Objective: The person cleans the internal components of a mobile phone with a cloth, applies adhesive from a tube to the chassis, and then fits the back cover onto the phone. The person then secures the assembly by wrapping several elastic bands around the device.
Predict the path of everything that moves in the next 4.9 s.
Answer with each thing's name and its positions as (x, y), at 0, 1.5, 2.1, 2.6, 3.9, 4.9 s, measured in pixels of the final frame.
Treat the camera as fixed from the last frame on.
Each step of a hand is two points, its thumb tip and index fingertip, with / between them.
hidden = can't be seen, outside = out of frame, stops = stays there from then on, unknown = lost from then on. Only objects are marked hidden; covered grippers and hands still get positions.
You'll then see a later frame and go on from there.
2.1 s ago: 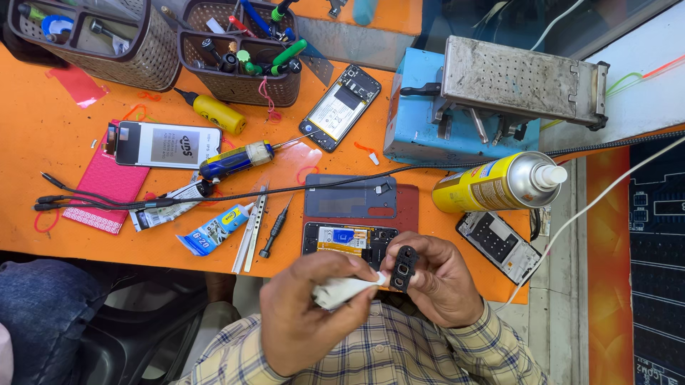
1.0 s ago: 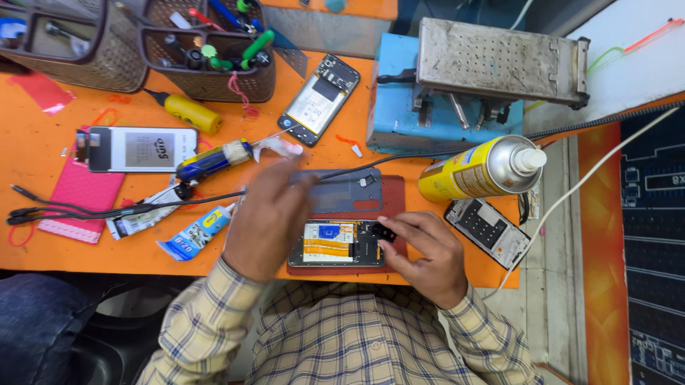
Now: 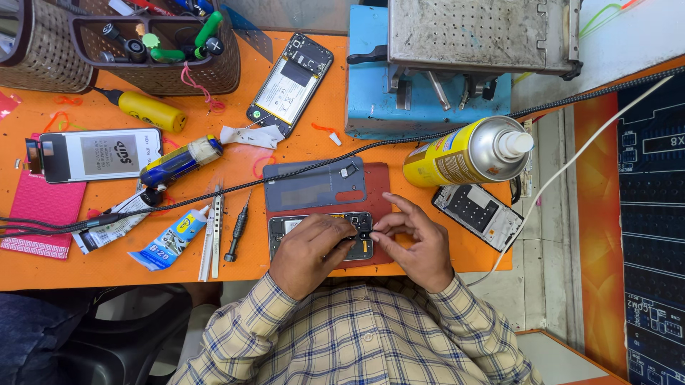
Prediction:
blue adhesive tube: (171, 241) (171, 241) (171, 241) (167, 238) (317, 283) (333, 213)
left hand: (351, 248)/(351, 231) (342, 227)/(347, 218) (299, 230)/(299, 217) (172, 258)/(142, 221) (296, 281)/(325, 290) (338, 203)/(326, 214)
right hand: (375, 237)/(386, 193) (371, 227)/(375, 220) (358, 226)/(356, 213) (374, 229)/(372, 217) (346, 291)/(339, 266) (361, 253)/(368, 224)

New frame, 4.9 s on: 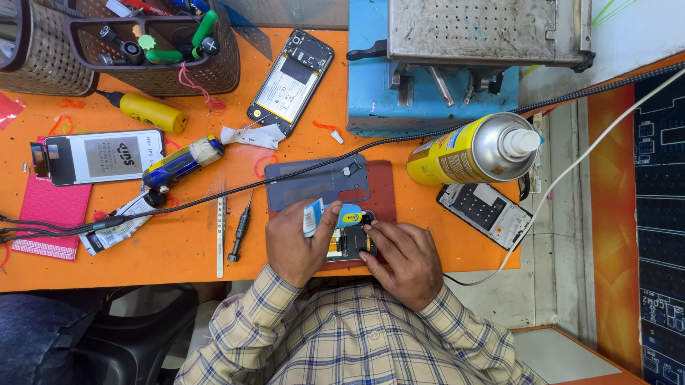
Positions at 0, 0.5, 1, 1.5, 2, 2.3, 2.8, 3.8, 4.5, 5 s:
blue adhesive tube: (334, 216) (341, 214) (318, 210) (281, 216) (327, 219) (344, 216) (340, 218) (280, 225) (236, 243) (240, 273)
left hand: (339, 206)/(327, 216) (352, 206)/(332, 208) (322, 198)/(310, 212) (274, 204)/(276, 226) (336, 212)/(319, 215) (354, 210)/(334, 213) (351, 214)/(332, 214) (290, 220)/(271, 222) (244, 234)/(226, 237) (247, 265)/(230, 270)

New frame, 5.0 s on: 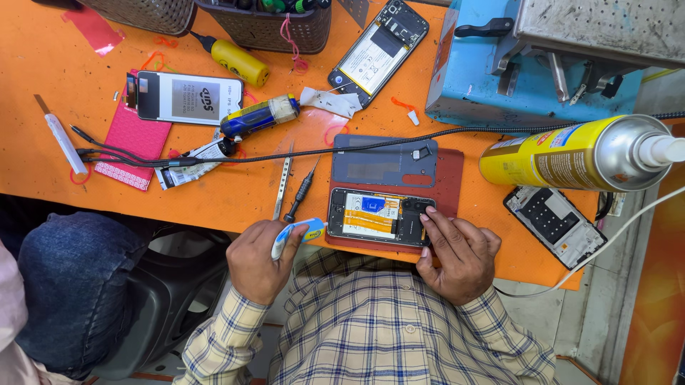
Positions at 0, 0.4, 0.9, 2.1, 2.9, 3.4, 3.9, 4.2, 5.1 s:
blue adhesive tube: (298, 235) (298, 245) (343, 245) (395, 237) (411, 221) (379, 216) (405, 239) (268, 204) (217, 192)
left hand: (306, 228)/(288, 230) (304, 237)/(289, 239) (352, 241)/(336, 238) (411, 239)/(391, 231) (430, 222)/(405, 216) (385, 213)/(386, 225) (373, 260)/(383, 246) (252, 230)/(250, 208) (288, 198)/(276, 181)
right hand: (426, 246)/(427, 216) (432, 245)/(433, 217) (456, 244)/(452, 219) (465, 245)/(459, 222) (470, 247)/(463, 224) (448, 253)/(455, 226) (434, 238)/(426, 218) (415, 179)/(419, 161) (418, 165)/(423, 153)

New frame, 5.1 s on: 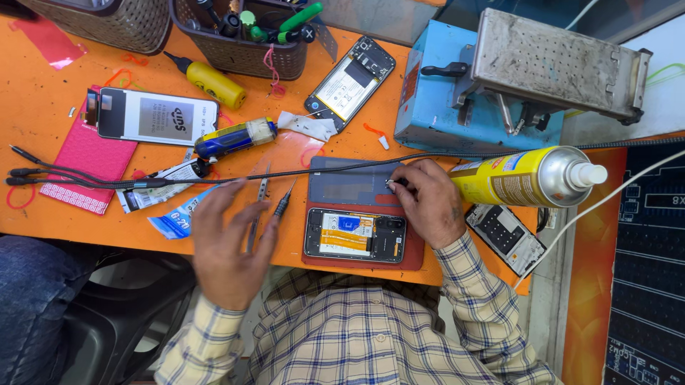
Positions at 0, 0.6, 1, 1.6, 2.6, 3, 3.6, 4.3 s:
gray-blue phone back cover: (354, 182) (360, 184) (363, 204) (369, 244) (364, 238) (361, 238) (365, 239) (351, 237)
black SIM tray: (394, 185) (427, 226) stops
left hand: (271, 219)/(261, 203) (343, 191)/(343, 157) (340, 193)/(345, 176) (320, 253)/(331, 239) (349, 268)/(360, 222) (345, 268)/(358, 221) (346, 267)/(356, 221) (318, 245)/(326, 216)
right hand: (392, 187)/(396, 176) (430, 228)/(432, 222) (432, 223)/(435, 210) (411, 256)/(393, 255) (428, 254)/(423, 243) (405, 251)/(412, 221) (402, 248)/(407, 218) (378, 249)/(373, 217)

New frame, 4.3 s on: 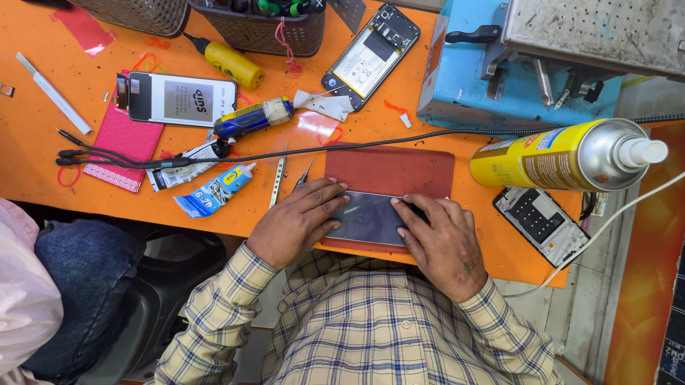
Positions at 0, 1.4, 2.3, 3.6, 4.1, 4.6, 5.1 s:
smartphone under repair: (372, 220) (382, 221) (392, 225) (536, 292) (531, 272) (553, 255) (497, 252)
black SIM tray: (456, 211) (456, 211) (456, 211) (456, 211) (453, 215) (453, 225) (452, 236)
left hand: (338, 226)/(346, 197) (353, 249)/(355, 217) (360, 233)/(376, 211) (451, 300)/(457, 277) (445, 216)/(448, 204) (438, 216)/(449, 205) (442, 245)/(447, 233)
right hand: (400, 233)/(396, 200) (407, 251)/(401, 205) (400, 254)/(406, 205) (484, 301)/(487, 281) (510, 274)/(517, 260) (506, 243)/(549, 208) (453, 247)/(452, 234)

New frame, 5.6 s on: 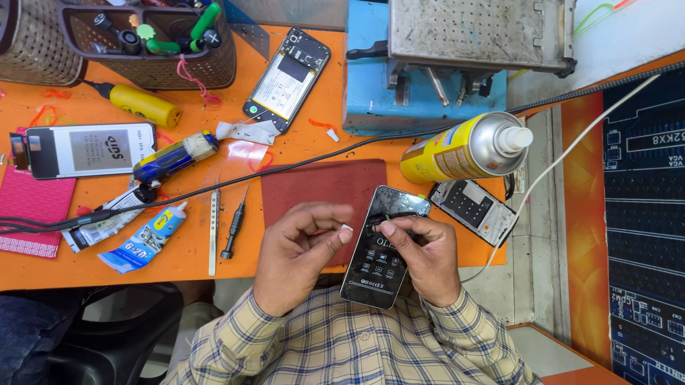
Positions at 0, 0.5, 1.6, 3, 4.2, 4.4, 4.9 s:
left hand: (344, 236)/(346, 213) (344, 239)/(349, 226) (341, 264)/(361, 231) (374, 272)/(360, 250) (145, 188)/(134, 171) (108, 247)/(83, 221) (134, 230)/(129, 221)
right hand: (387, 229)/(379, 228) (377, 232)/(371, 232) (365, 256)/(363, 241) (381, 267)/(377, 261) (398, 254)/(396, 249) (390, 256)/(388, 251) (381, 262)/(378, 256)

